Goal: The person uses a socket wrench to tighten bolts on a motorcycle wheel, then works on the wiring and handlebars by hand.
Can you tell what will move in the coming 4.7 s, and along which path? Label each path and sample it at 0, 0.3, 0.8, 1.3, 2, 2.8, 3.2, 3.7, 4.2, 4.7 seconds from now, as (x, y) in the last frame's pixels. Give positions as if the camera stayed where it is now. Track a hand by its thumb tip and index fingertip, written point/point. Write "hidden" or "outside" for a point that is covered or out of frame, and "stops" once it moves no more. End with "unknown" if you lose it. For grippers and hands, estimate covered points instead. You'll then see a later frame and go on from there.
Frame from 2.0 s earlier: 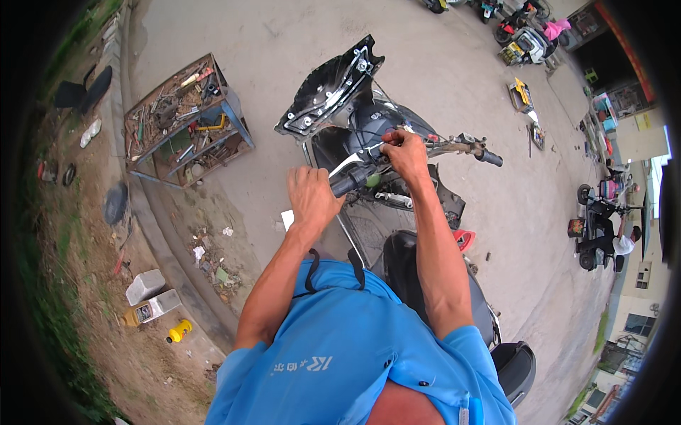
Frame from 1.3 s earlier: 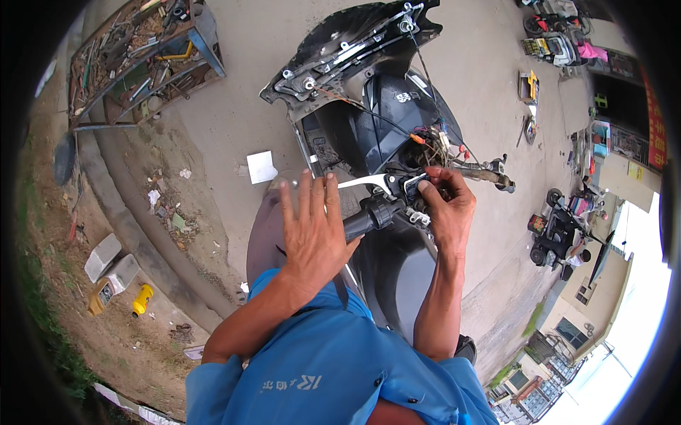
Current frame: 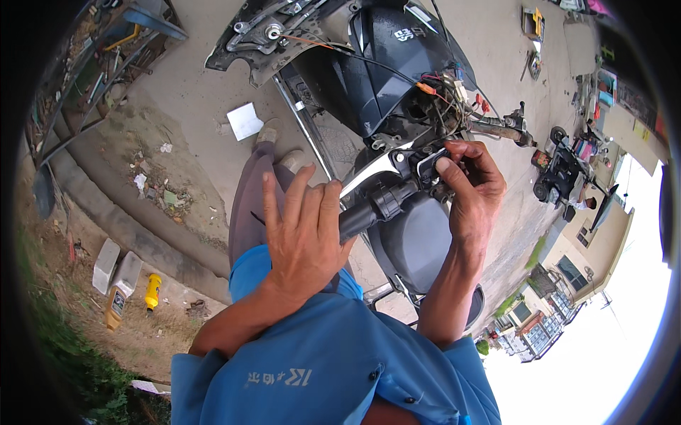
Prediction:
silver brake lever: (362, 175) (359, 152) (352, 138) (334, 147) (345, 176) (362, 193) (382, 176) (364, 184) (379, 159) (331, 149)
left hand: (348, 231)/(335, 180) (342, 209)/(328, 161) (340, 191)/(326, 164) (241, 191)/(228, 149) (136, 136)/(139, 123) (161, 78)/(160, 61) unknown
right hand: (440, 164)/(448, 146) (434, 141)/(439, 126) (434, 184)/(429, 162) (361, 180)/(318, 149) (377, 210)/(340, 169) (373, 205)/(350, 178) (370, 197)/(352, 168) (373, 192)/(347, 169) (369, 185)/(346, 168) (361, 174)/(336, 152)

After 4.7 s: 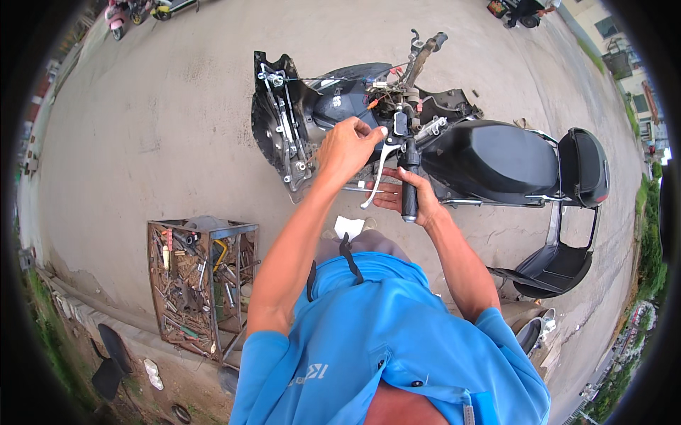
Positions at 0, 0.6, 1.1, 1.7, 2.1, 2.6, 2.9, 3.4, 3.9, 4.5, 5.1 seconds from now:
silver brake lever: (378, 177) (378, 175) (375, 165) (358, 171) (357, 171) (360, 177) (352, 173) (357, 175) (349, 164) (342, 161) (372, 177)
black brake reservoir cap: (400, 124) (392, 122) (387, 123) (378, 123) (375, 123) (370, 122) (369, 119) (367, 121) (350, 114) (346, 110) (386, 123)
left hand: (383, 134)/(364, 138) (388, 123)/(373, 127) (378, 123)/(366, 126) (371, 123)/(360, 126) (367, 122)/(357, 126) (361, 118)/(351, 121) (361, 116)/(351, 120) (359, 114)/(347, 119) (342, 105)/(330, 113) (346, 106)/(331, 108) (380, 123)/(364, 129)
right hand: (399, 169)/(383, 176) (387, 170)/(379, 179) (374, 172)/(368, 184) (369, 167)/(358, 178) (371, 166)/(358, 179) (362, 164)/(354, 181) (364, 160)/(356, 176) (364, 163)/(356, 179) (355, 157)/(348, 171) (355, 154)/(348, 166) (377, 169)/(367, 179)

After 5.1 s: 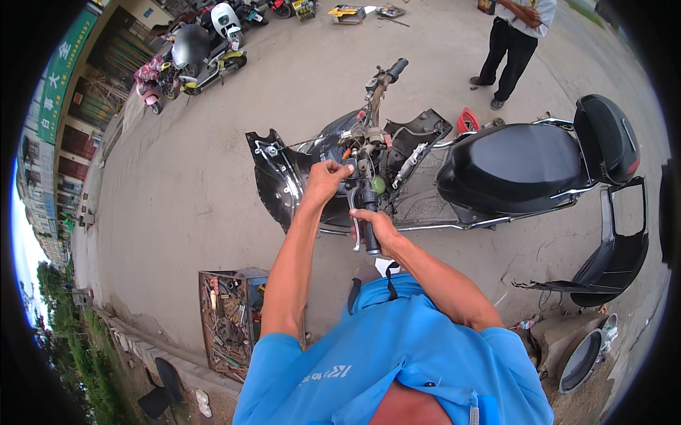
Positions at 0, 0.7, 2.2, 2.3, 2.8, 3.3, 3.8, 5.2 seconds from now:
black brake reservoir cap: (351, 168) (353, 168) (349, 165) (349, 165) (348, 165) (347, 168) (335, 167) (351, 168)
left hand: (352, 168)/(343, 176) (354, 169)/(345, 175) (351, 178)/(348, 157) (351, 178)/(348, 157) (351, 179)/(347, 156) (351, 177)/(344, 156) (341, 176)/(335, 153) (352, 165)/(346, 164)

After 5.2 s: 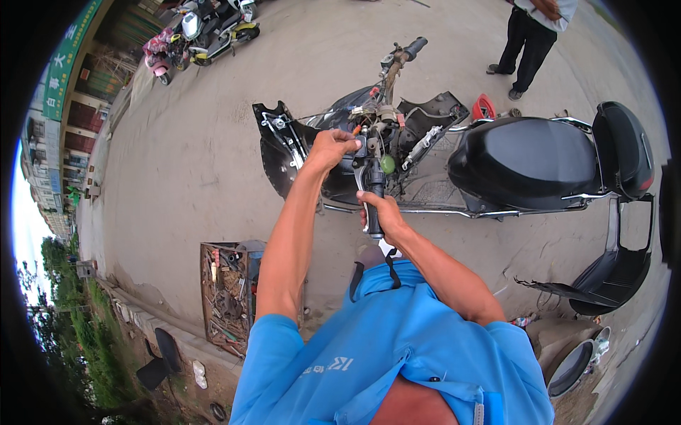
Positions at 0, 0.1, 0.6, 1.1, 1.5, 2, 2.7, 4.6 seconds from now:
silver brake lever: (361, 195) (350, 197) (354, 198) (370, 195) (372, 194) (378, 195) (382, 193) (358, 196)
black brake reservoir cap: (360, 146) (360, 145) (362, 143) (368, 143) (372, 144) (379, 145) (380, 146) (373, 146)
left hand: (361, 142)/(355, 140) (361, 144)/(355, 142) (363, 143)/(357, 140) (367, 143)/(361, 139) (372, 145)/(365, 141) (377, 145)/(371, 141) (378, 145)/(372, 141) (372, 144)/(367, 142)
right hand: (360, 194)/(359, 206) (360, 191)/(357, 204) (364, 188)/(357, 200) (365, 191)/(367, 198) (371, 192)/(372, 199) (379, 191)/(379, 197) (383, 190)/(379, 196) (377, 186)/(364, 194)

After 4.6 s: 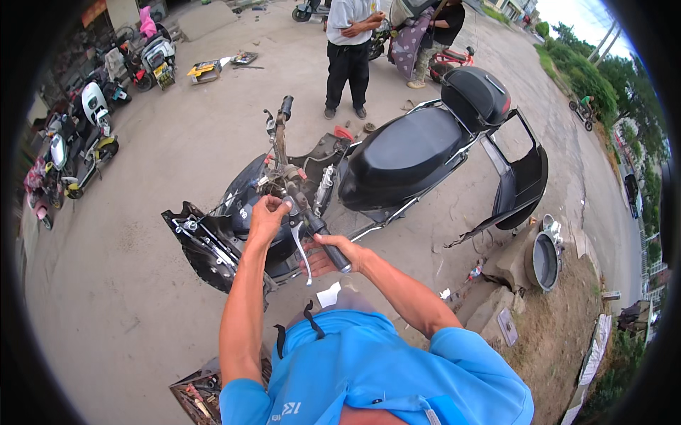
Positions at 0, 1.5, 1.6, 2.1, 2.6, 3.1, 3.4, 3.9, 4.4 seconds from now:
silver brake lever: (302, 253) (314, 244) (305, 252) (306, 250) (308, 250) (310, 250) (307, 252) stops
right hand: (315, 234)/(304, 250) (318, 236)/(318, 246) (320, 231)/(310, 245) (320, 229)/(308, 244) (323, 229)/(310, 246) (319, 231)/(313, 245) (318, 233)/(316, 242) (316, 235)/(313, 247) (312, 238)/(313, 247)

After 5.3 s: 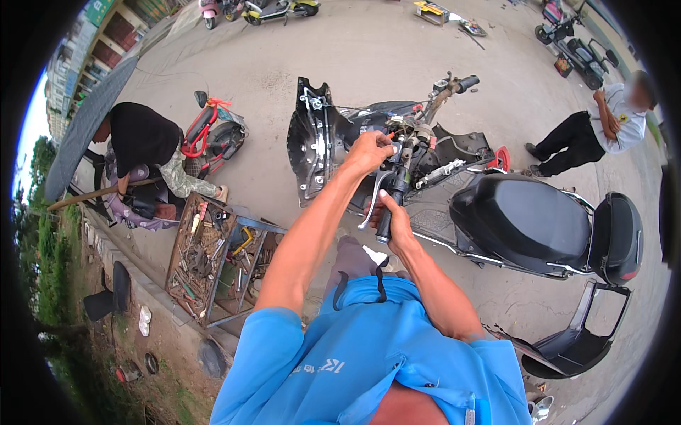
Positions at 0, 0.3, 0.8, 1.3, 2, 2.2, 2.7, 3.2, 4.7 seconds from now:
silver brake lever: (373, 199) (385, 203) (384, 200) (388, 201) (387, 200) (366, 197) (369, 197) (370, 196) (381, 203)
black brake reservoir cap: (395, 152) (402, 150) (405, 147) (408, 149) (408, 151) (396, 153) (399, 152) stops
right hand: (381, 194)/(372, 205) (389, 192)/(382, 203) (396, 188)/(381, 197) (393, 191)/(386, 203) (391, 194)/(384, 203) (384, 191)/(369, 202) (388, 190)/(374, 200) (387, 192)/(373, 202) (389, 194)/(377, 206)

